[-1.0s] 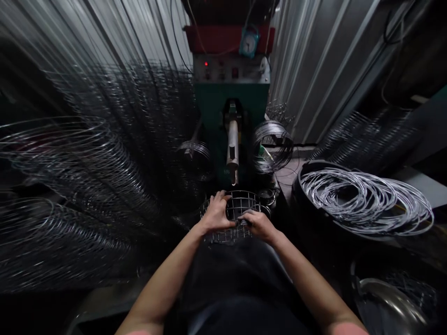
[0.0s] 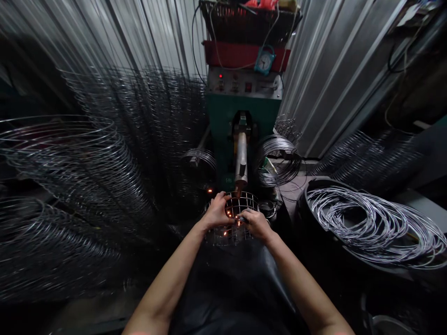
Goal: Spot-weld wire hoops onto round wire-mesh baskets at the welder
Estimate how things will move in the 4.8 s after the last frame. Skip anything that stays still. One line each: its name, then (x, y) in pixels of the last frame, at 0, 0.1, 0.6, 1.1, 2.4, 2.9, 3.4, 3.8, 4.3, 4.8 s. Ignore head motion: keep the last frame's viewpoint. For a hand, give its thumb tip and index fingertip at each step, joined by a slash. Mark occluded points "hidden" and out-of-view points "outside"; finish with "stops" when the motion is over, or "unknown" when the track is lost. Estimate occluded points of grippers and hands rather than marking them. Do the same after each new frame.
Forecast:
round wire-mesh basket: (233, 218) (233, 218) (232, 210) hidden (233, 203) (227, 225) (233, 225) (234, 223) (237, 218) (236, 211)
bunch of short wire pieces: (244, 219) (244, 219) (259, 221) (276, 250) (275, 269) (243, 235) (241, 231) (244, 227) (243, 215) (244, 208)
left hand: (234, 223)/(232, 198) (234, 221)/(232, 196) (234, 212)/(230, 189) unknown
right hand: (240, 221)/(236, 218) (241, 220)/(236, 216) (252, 219)/(252, 214) (274, 245)/(273, 243) (270, 268)/(267, 264) (238, 240)/(233, 244) (244, 237)/(233, 230) (244, 234)/(236, 230) (244, 220)/(237, 217) (242, 212)/(236, 208)

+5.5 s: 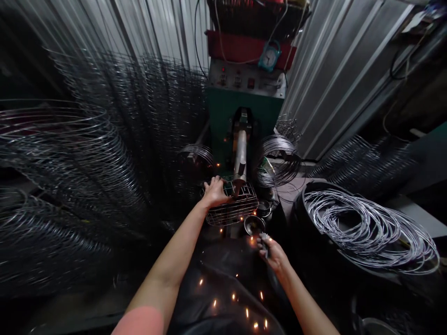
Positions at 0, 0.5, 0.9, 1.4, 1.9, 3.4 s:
round wire-mesh basket: (231, 203) (227, 200) (230, 223) (233, 224) (232, 225) (232, 205)
bunch of short wire pieces: (263, 245) (261, 255) (245, 234) (246, 230) (241, 228) (258, 232)
left hand: (231, 200)/(226, 183) (214, 209)/(200, 188) (223, 232)/(220, 205) (226, 233)/(227, 207) (225, 232)/(226, 206) (228, 205)/(225, 185)
right hand: (260, 237)/(261, 236) (258, 251)/(256, 247) (240, 237)/(234, 236) (240, 236)/(237, 236) (239, 240)/(230, 228) (253, 232)/(249, 227)

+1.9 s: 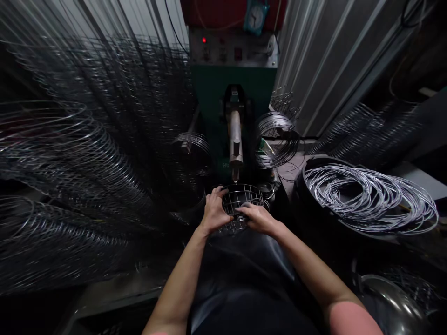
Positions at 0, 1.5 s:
round wire-mesh basket: (237, 207) (234, 189)
bunch of short wire pieces: (245, 209) (262, 211)
left hand: (231, 214)/(228, 190) (231, 189)/(226, 171)
right hand: (244, 221)/(235, 210) (257, 211)/(254, 208)

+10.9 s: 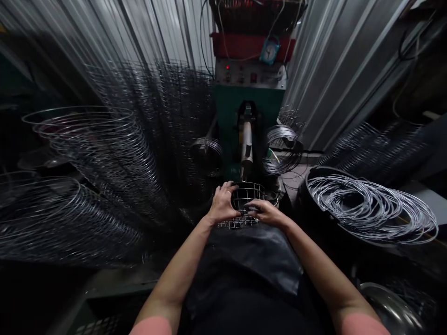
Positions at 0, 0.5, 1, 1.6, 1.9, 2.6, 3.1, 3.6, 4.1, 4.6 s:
round wire-mesh basket: (242, 205) (240, 206) (241, 200) (240, 197) (241, 193) (241, 189) (244, 203) (241, 201) (240, 200) (240, 194)
bunch of short wire pieces: (251, 208) (249, 209) (247, 199) (248, 192) (259, 204) (268, 238) (269, 255) (268, 195) hidden hidden
left hand: (238, 212)/(237, 187) (237, 210)/(237, 187) (238, 202)/(237, 182) (238, 193)/(236, 176) (239, 193)/(235, 175) (239, 187)/(234, 172) (240, 201)/(237, 182) (236, 184)/(231, 171) (238, 176)/(234, 180) (235, 170)/(235, 171)
right hand: (248, 212)/(243, 208) (249, 212)/(241, 209) (248, 203)/(241, 201) (246, 193)/(240, 189) (254, 204)/(253, 197) (261, 237)/(260, 240) (259, 253)/(263, 262) (263, 192)/(260, 193) (246, 177)/(246, 179) (247, 172)/(247, 175)

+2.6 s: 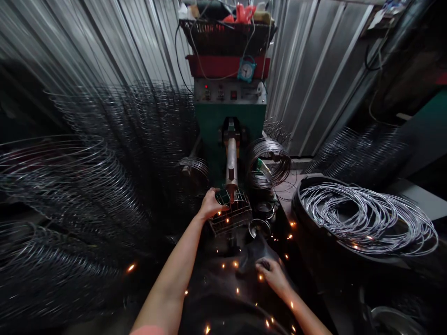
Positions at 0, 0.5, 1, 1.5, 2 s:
round wire-mesh basket: (230, 211) (234, 228) (231, 226) (230, 224) (230, 217)
bunch of short wire pieces: (264, 266) (267, 288) (259, 216) hidden hidden
left hand: (228, 210)/(222, 193) (229, 227)/(225, 204) (223, 208)/(218, 193) (226, 197)/(222, 202) (222, 191)/(222, 191)
right hand: (256, 266)/(256, 270) (256, 288)/(261, 298) (253, 214)/(251, 215) (235, 197)/(236, 199) (235, 191)/(236, 193)

